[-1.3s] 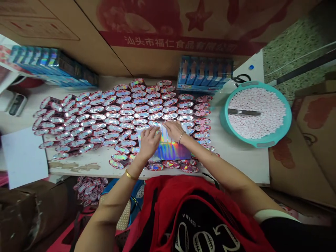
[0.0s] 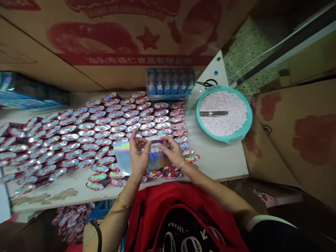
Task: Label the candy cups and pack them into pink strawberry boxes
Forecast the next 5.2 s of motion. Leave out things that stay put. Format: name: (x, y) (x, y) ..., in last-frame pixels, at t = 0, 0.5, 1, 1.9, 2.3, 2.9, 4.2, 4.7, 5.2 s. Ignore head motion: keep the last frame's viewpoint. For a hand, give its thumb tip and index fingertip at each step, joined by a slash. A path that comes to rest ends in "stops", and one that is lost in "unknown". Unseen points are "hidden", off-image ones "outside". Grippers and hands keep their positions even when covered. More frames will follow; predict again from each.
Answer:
holographic sticker strip: (155, 141) (179, 132) (180, 132) (178, 127) stops
holographic sticker strip: hidden hidden hidden hidden hidden hidden (116, 155) (161, 132) (178, 116)
left hand: (152, 141)/(137, 128) (177, 132)/(170, 119) (177, 130)/(173, 122) (175, 125)/(175, 126) (173, 123)/(171, 118) (128, 146)/(129, 144) (117, 156)/(95, 145) (155, 132)/(139, 122) (173, 118)/(163, 107)
right hand: (162, 143)/(161, 141) (186, 129)/(186, 132) (189, 128)/(189, 123) (185, 122)/(184, 126) (187, 124)/(188, 118) (135, 140)/(135, 143) (138, 139)/(139, 139) (167, 130)/(169, 135) (184, 115)/(183, 117)

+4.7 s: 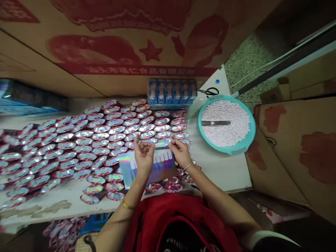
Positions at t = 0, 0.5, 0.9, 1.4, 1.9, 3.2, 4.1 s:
holographic sticker strip: (162, 144) (180, 126) (180, 125) (173, 125) (179, 119) (179, 130) (179, 130)
left hand: (155, 144)/(139, 133) (174, 128)/(164, 116) (174, 127)/(168, 117) (171, 124)/(167, 127) (173, 120)/(173, 121) (125, 158)/(126, 157) (116, 165)/(113, 167)
right hand: (169, 142)/(170, 147) (186, 124)/(184, 127) (188, 124)/(187, 120) (177, 120)/(176, 124) (185, 116)/(182, 118) (133, 153)/(133, 154) (136, 151)/(134, 153)

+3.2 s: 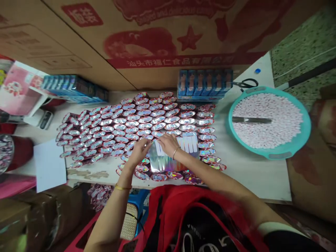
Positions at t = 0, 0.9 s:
left hand: (152, 143)/(152, 143) (146, 147)/(143, 148)

